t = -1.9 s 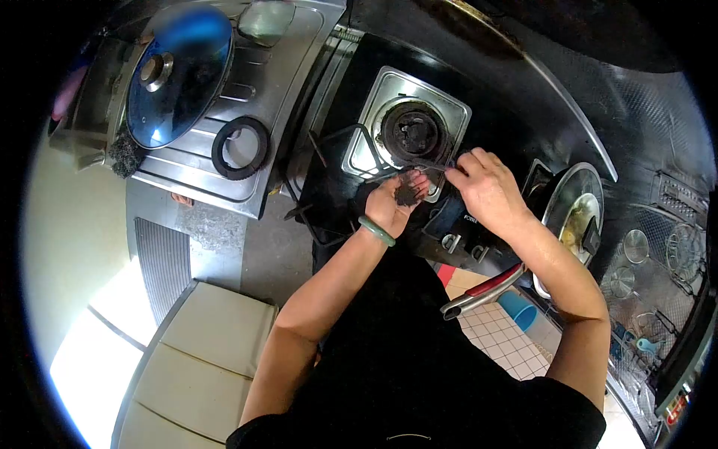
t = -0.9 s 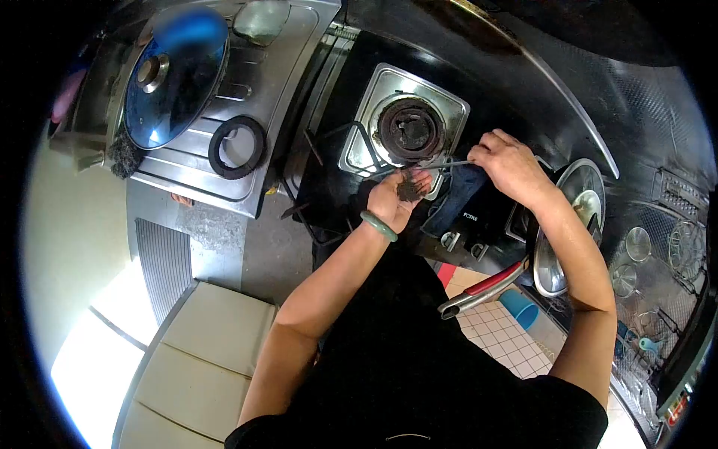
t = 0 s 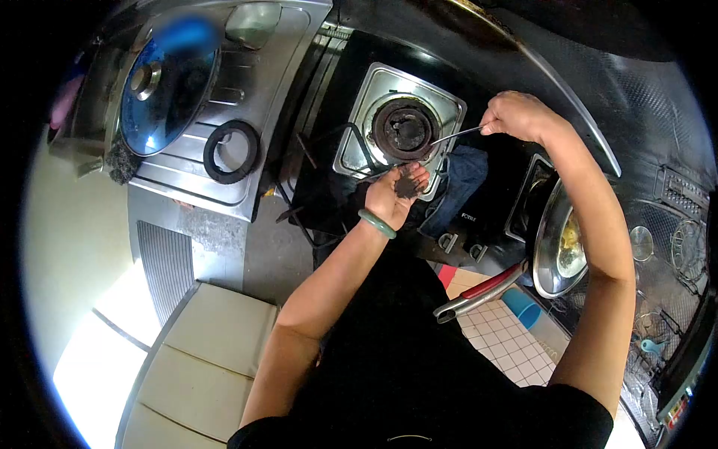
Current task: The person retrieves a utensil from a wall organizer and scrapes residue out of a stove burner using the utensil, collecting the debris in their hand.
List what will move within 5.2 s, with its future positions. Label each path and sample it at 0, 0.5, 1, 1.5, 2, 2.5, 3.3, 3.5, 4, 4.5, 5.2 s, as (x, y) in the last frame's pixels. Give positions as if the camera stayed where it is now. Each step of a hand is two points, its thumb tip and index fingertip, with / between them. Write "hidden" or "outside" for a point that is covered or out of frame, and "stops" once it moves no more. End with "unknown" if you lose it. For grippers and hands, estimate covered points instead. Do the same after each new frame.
metal spoon: (467, 131) (453, 134) (450, 134) (445, 134) (447, 134) (448, 134) (447, 137) stops
right hand: (487, 130)/(486, 122) (474, 122)/(472, 117) (469, 126)/(471, 124) (458, 126)/(459, 123) (459, 129)/(458, 127) (461, 128)/(461, 128) (468, 127)/(468, 125) (463, 133)/(464, 130) (460, 133)/(459, 130) (466, 136)/(465, 134) (466, 136)/(467, 133)

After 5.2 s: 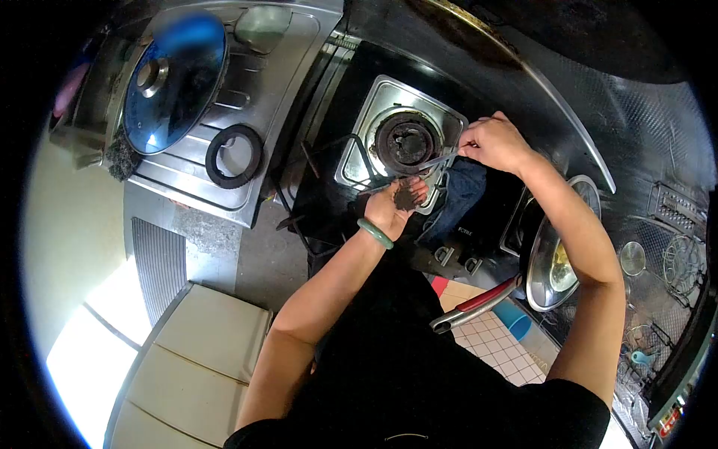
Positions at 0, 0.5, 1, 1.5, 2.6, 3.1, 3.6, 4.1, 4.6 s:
metal spoon: (448, 157) (445, 160) (444, 175) (446, 159) (441, 163) (442, 165) (437, 171) (438, 172) (444, 180)
right hand: (467, 153)/(468, 149) (461, 157)/(461, 154) (463, 171)/(464, 167) (468, 153)/(469, 151) (456, 160)/(457, 161) (457, 166)/(458, 164) (451, 172)/(453, 173) (452, 174)/(454, 176) (459, 182)/(460, 183)

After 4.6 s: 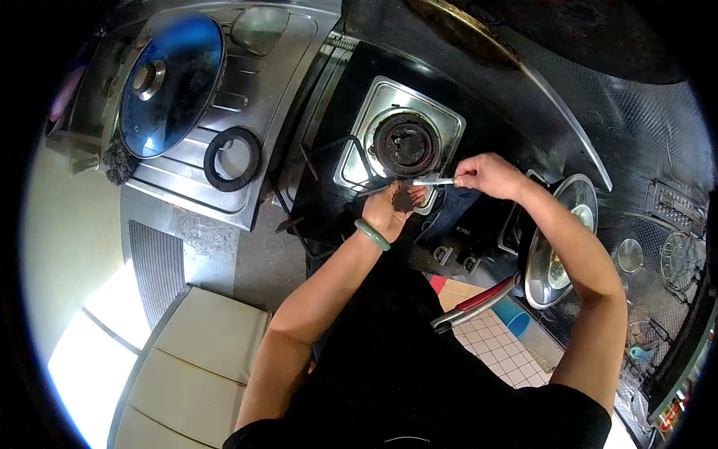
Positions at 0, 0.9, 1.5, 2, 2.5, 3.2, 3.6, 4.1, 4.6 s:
metal spoon: (443, 181) (428, 178) (428, 180) (436, 193) (428, 180) (420, 181) (421, 184) (445, 185) (441, 175)
right hand: (458, 183)/(459, 183) (443, 183)/(445, 181) (443, 185)/(443, 185) (454, 198)/(457, 195) (446, 192)/(454, 191) (431, 190)/(434, 194) (433, 192)/(433, 200) (466, 195)/(470, 193) (459, 182)/(462, 180)

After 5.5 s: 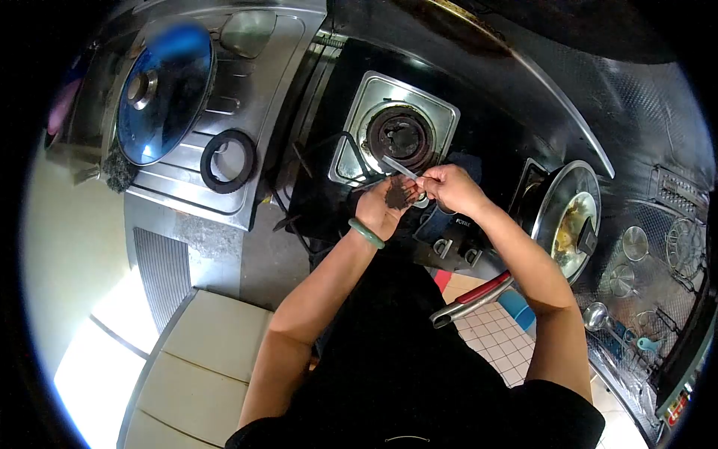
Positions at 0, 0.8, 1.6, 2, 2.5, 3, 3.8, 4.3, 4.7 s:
metal spoon: (412, 175) (418, 176) (410, 178) (398, 175) (399, 176) (416, 200) (427, 109) (412, 111) (402, 117)
right hand: (420, 183)/(421, 187) (428, 185)/(429, 193) (421, 188)/(425, 197) (402, 184)/(403, 191) (407, 186)/(404, 192) (433, 211)/(438, 207) (449, 114)/(448, 108) (439, 118)/(435, 112) (426, 137)/(427, 135)

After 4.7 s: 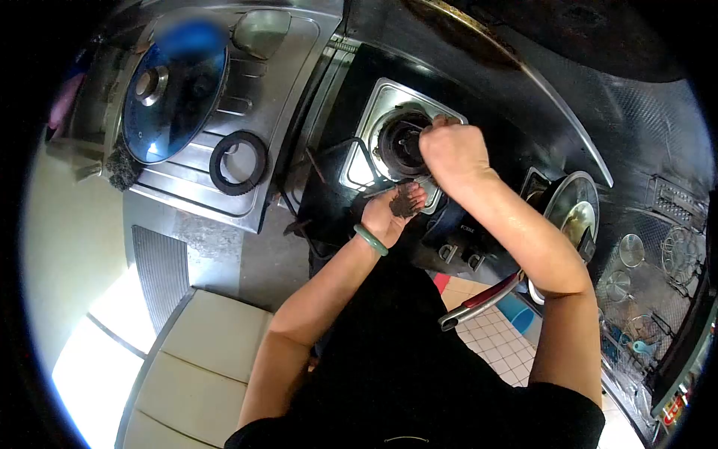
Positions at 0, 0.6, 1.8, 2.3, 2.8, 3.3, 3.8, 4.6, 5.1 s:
metal spoon: (416, 127) hidden (415, 122) hidden hidden hidden hidden (416, 121) (436, 126)
pile of dark burnt debris: (402, 204) (400, 210) (404, 222) (401, 223) stops
left hand: (396, 187)/(414, 187) (392, 192)/(412, 190) (398, 203)/(416, 205) (396, 203)/(416, 206) (398, 204)/(417, 209) (396, 205)/(415, 207) stops
right hand: (439, 147)/(440, 146) (413, 152)/(415, 150) (448, 122)/(435, 122) (406, 110)/(410, 112) (401, 113)/(405, 114) (402, 115)/(402, 117) (403, 110)/(406, 113) (433, 108)/(438, 111) (459, 127)/(453, 123)

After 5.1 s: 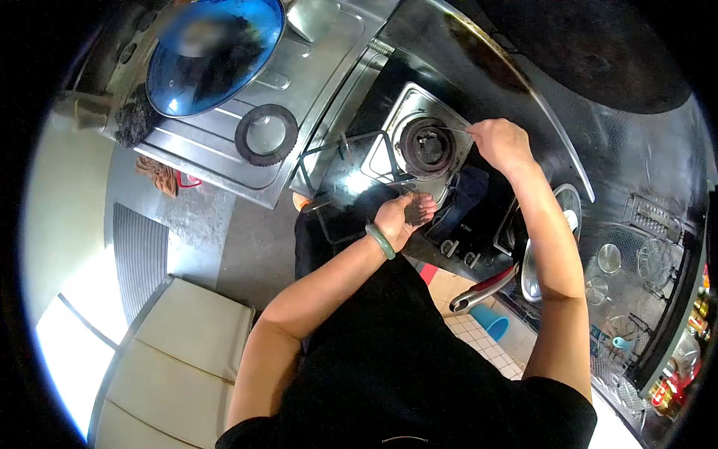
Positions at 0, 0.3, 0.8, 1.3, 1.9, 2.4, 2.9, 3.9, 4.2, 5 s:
metal spoon: (458, 130) (464, 146) (456, 132) (442, 130) (425, 148) (430, 165) (437, 173) (442, 177) (448, 176) (467, 160)
pile of dark burnt debris: (413, 212) (414, 214) (419, 215) (419, 214) (421, 216) (419, 214) (421, 213) (420, 214) (420, 210) (423, 194)
left hand: (412, 194)/(426, 197) (411, 195)/(427, 199) (417, 197)/(434, 201) (418, 197)/(433, 199) (417, 197)/(434, 198) (416, 196)/(432, 196) (418, 195)/(434, 196) (417, 196)/(433, 195) (417, 194)/(434, 196) (417, 178)/(433, 180)
right hand: (478, 134)/(473, 130) (485, 150)/(481, 147) (476, 140)/(470, 136) (463, 143)/(455, 138) (443, 167)/(441, 159) (447, 178)/(445, 171) (455, 192)/(450, 178) (463, 203)/(453, 181) (475, 193)/(463, 179) (489, 157)/(487, 154)

